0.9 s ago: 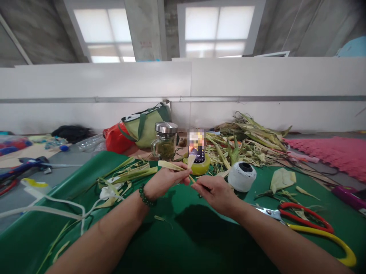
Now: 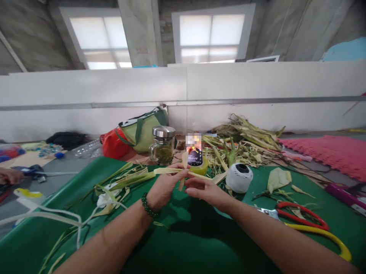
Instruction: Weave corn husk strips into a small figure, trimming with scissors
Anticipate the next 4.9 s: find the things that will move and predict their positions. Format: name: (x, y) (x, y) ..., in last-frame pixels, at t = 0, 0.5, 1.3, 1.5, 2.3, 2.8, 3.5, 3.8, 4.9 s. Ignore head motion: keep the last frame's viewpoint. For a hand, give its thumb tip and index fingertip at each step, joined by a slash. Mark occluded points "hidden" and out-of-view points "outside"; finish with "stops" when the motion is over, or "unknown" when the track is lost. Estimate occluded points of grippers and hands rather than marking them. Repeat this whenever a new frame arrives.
knotted corn husk strips: (185, 174) (188, 174) (185, 174) (185, 174) (191, 185) (193, 190) (192, 185) (190, 180) (195, 180)
left hand: (191, 169)/(189, 169) (195, 171)/(191, 171) (191, 173)/(187, 181) (190, 173)/(189, 176) (195, 186)/(197, 191) (197, 196)/(193, 206) (197, 185)/(195, 196) (199, 175)/(199, 183) (198, 186)/(202, 184)
right hand: (185, 190)/(185, 188) (182, 188)/(188, 201) (192, 180)/(200, 193) (197, 175)/(201, 185) (198, 178)/(200, 184) (191, 189)/(195, 194) (193, 187)/(192, 192) (195, 184)/(191, 186) (193, 184)/(192, 187)

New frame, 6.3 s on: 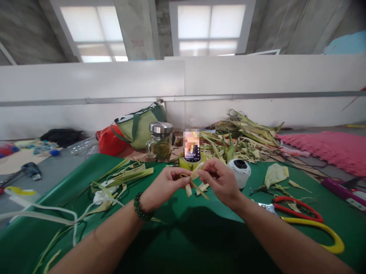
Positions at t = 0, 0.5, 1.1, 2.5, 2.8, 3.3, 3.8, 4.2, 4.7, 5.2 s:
left hand: (197, 181)/(198, 179) (194, 183)/(198, 183) (190, 185)/(195, 190) (199, 181)/(187, 179) (197, 186)/(191, 184) (200, 187)/(192, 182) (201, 187)/(196, 184) (204, 182)/(200, 178) (203, 175)/(196, 181) (197, 174)/(192, 184)
right hand: (199, 171)/(202, 173) (190, 184)/(190, 190) (187, 184)/(194, 191) (190, 179)/(190, 184) (190, 180)/(195, 181) (194, 180)/(199, 183) (194, 182)/(199, 182) (194, 181)/(201, 181) (193, 183)/(201, 179) (197, 179)/(201, 178)

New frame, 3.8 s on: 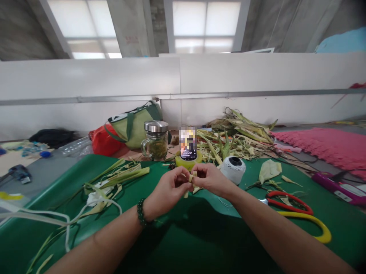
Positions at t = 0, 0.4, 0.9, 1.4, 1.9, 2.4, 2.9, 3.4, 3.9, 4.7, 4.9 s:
knotted corn husk strips: (192, 179) (192, 179) (193, 179) (190, 179) (190, 176) (191, 176) (190, 174) (190, 171) (187, 170) (184, 174) (182, 173)
left hand: (196, 185)/(191, 182) (198, 180)/(194, 176) (197, 174)/(191, 179) (192, 173)/(187, 182) (196, 174)/(190, 177) (192, 168)/(186, 174) (194, 174)/(192, 182) (191, 174)/(190, 179) (185, 166)/(184, 170) (182, 164)/(180, 173) (181, 165)/(177, 175)
right hand: (189, 181)/(194, 180) (189, 179)/(196, 179) (188, 181)/(195, 177) (192, 177)/(196, 176) (187, 176)/(193, 176) (191, 174)/(196, 176) (191, 169)/(197, 173) (188, 173)/(192, 172) (192, 172)/(192, 161) (188, 172)/(190, 174) (186, 177)/(188, 174)

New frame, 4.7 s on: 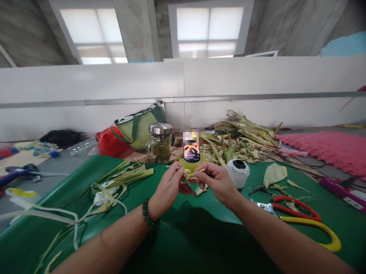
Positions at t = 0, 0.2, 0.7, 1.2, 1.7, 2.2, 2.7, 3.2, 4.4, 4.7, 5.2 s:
knotted corn husk strips: (188, 176) (186, 175) (187, 171) (196, 179) (196, 179) (198, 180) (197, 177) (193, 181) (192, 177) (188, 177) (187, 171)
left hand: (187, 166)/(185, 175) (185, 167)/(181, 176) (185, 167)/(182, 175) (190, 175)/(189, 175) (195, 175)/(193, 180) (194, 178)/(189, 188) (194, 176)/(188, 185) (195, 180)/(201, 171) (199, 181)/(194, 191) (196, 179)/(190, 186) (196, 173)/(191, 171)
right hand: (192, 173)/(195, 176) (191, 179)/(192, 176) (193, 182)/(191, 161) (189, 189)/(192, 183) (191, 186)/(193, 179) (191, 188)/(198, 182) (194, 178)/(197, 175) (192, 175)/(189, 179) (194, 176)/(202, 189) (192, 183)/(202, 196) (182, 185)/(188, 199)

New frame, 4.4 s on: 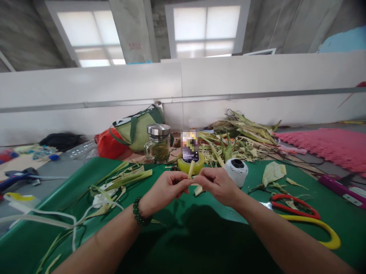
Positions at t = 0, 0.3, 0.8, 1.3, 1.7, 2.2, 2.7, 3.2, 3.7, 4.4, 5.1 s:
knotted corn husk strips: (190, 177) (186, 178) (185, 172) (180, 170) (184, 170) (187, 176) (190, 181) (191, 182) (195, 188) (197, 175) (194, 176)
left hand: (197, 182)/(192, 192) (194, 180)/(188, 187) (193, 173)/(189, 172) (187, 165)/(184, 166) (189, 169)/(189, 169) (189, 168)/(193, 176) (188, 175)/(191, 186) (188, 176)/(194, 181) (193, 178)/(193, 170) (196, 186)/(196, 194) (195, 183)/(202, 188)
right hand: (192, 176)/(201, 189) (190, 184)/(200, 196) (180, 186)/(186, 200) (179, 191)/(187, 209) (187, 181)/(192, 192) (194, 175)/(201, 188) (194, 180)/(204, 191) (195, 179)/(207, 190) (187, 191)/(189, 188) (195, 171)/(195, 176) (198, 176)/(193, 176)

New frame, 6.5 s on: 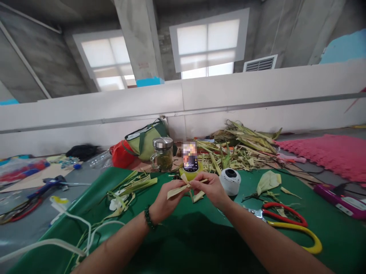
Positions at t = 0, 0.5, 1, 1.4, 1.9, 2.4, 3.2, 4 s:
knotted corn husk strips: (188, 186) (187, 187) (186, 189) (185, 188) (185, 186) (187, 187) (193, 187) (196, 184)
left hand: (192, 188)/(193, 191) (189, 187)/(189, 200) (191, 191)/(192, 201) (190, 187)/(188, 197) (189, 195)/(187, 182) (185, 186)/(185, 196) (190, 182)/(182, 197) (195, 181)/(188, 190)
right hand: (189, 183)/(193, 186) (188, 184)/(190, 184) (190, 184)/(194, 191) (191, 181)/(194, 187) (188, 185)/(193, 190) (188, 191)/(187, 183) (187, 189)/(192, 188) (196, 186)/(196, 185)

